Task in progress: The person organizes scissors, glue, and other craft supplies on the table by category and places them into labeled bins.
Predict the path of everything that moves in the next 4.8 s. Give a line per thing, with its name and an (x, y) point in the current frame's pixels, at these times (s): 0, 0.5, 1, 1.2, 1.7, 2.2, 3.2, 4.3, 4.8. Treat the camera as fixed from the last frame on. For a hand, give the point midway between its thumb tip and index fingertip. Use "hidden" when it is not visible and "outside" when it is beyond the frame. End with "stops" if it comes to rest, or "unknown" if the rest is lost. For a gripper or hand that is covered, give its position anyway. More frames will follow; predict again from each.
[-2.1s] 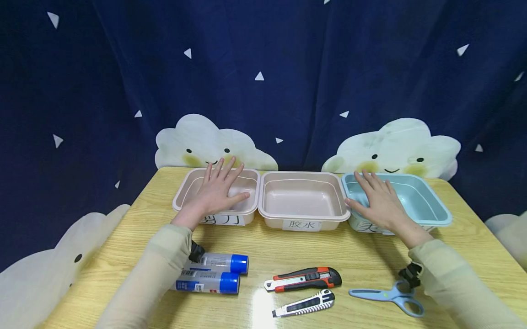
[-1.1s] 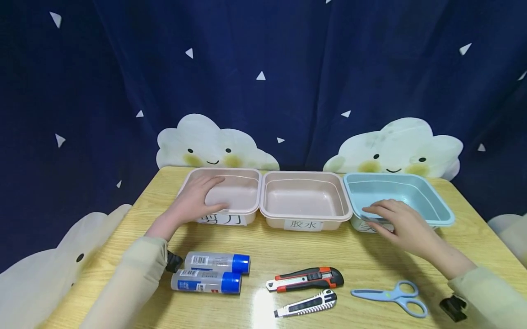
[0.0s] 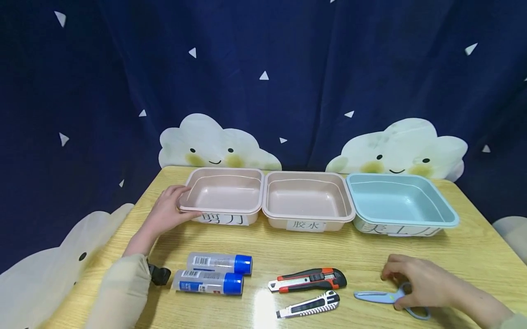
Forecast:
light blue scissors: (395, 298) (395, 294) (386, 277) (377, 265) (340, 238) (300, 214) (250, 191) (227, 191) (227, 193)
left hand: (198, 200) (190, 200) stops
right hand: (389, 293) (394, 295) (389, 278) (380, 266) (345, 238) (306, 214) (257, 190) (234, 193) (234, 194)

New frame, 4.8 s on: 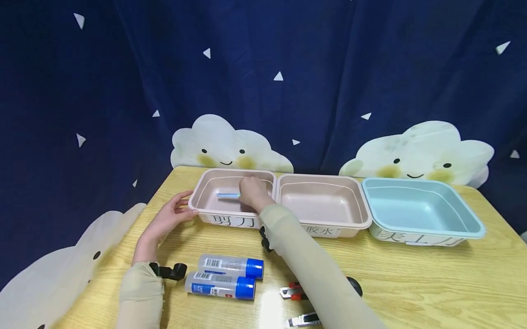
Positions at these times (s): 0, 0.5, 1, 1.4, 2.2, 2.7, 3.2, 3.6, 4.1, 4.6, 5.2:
clear glue bottle with blue cap: (231, 266) (231, 266) (231, 266) (231, 266) (231, 266) (231, 266) (231, 266) (231, 266) (232, 268) (241, 261) (258, 244)
right hand: (246, 196) (248, 195) (249, 193) (249, 197) (237, 203) (236, 228) (235, 255) (227, 263) (225, 265) (234, 258) (254, 244)

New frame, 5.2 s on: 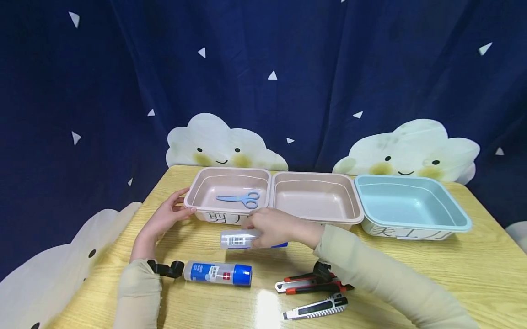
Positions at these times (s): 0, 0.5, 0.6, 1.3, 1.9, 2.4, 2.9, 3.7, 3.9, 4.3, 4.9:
clear glue bottle with blue cap: (254, 239) (271, 216) (275, 212) (308, 189) (315, 192) (312, 197) stops
right hand: (250, 240) (266, 212) (271, 208) (304, 189) (311, 192) (310, 195) (308, 195) (255, 203) (242, 215) (223, 242) (207, 271)

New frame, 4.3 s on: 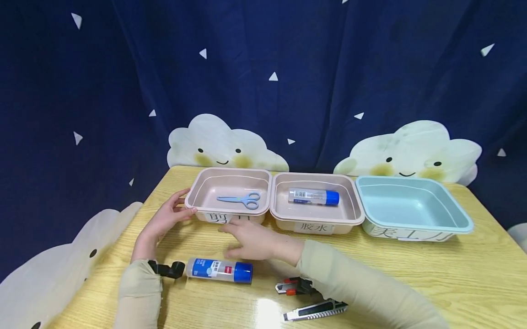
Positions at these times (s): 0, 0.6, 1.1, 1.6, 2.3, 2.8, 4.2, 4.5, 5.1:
clear glue bottle with blue cap: (219, 270) (219, 270) (220, 271) (232, 260) (262, 236) (283, 216) (319, 198) (317, 206) (317, 208)
right hand: (224, 242) (208, 272) (214, 271) (227, 263) (256, 237) (273, 218) (309, 202) (310, 207) (312, 210)

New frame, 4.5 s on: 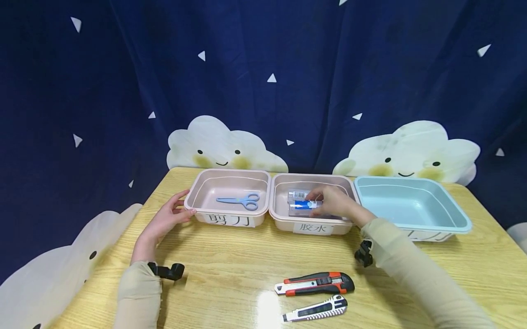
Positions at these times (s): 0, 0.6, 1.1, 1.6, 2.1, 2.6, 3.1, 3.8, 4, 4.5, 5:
red and black utility knife: (315, 284) (315, 284) (315, 284) (315, 284) (315, 284) (315, 284) (314, 284) (318, 277) (324, 268) (344, 247) (364, 221)
right hand: (309, 208) (311, 210) (314, 206) (317, 217) (319, 248) (314, 278) (313, 285) (317, 278) (322, 270) (344, 250) (363, 225)

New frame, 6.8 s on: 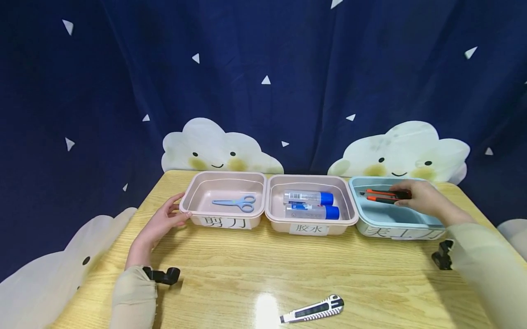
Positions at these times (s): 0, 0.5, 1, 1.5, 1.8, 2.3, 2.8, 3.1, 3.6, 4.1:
right hand: (393, 197) (389, 201) (389, 205) (391, 205) (390, 201) (389, 201) (379, 204) (368, 210) (350, 236) (328, 276)

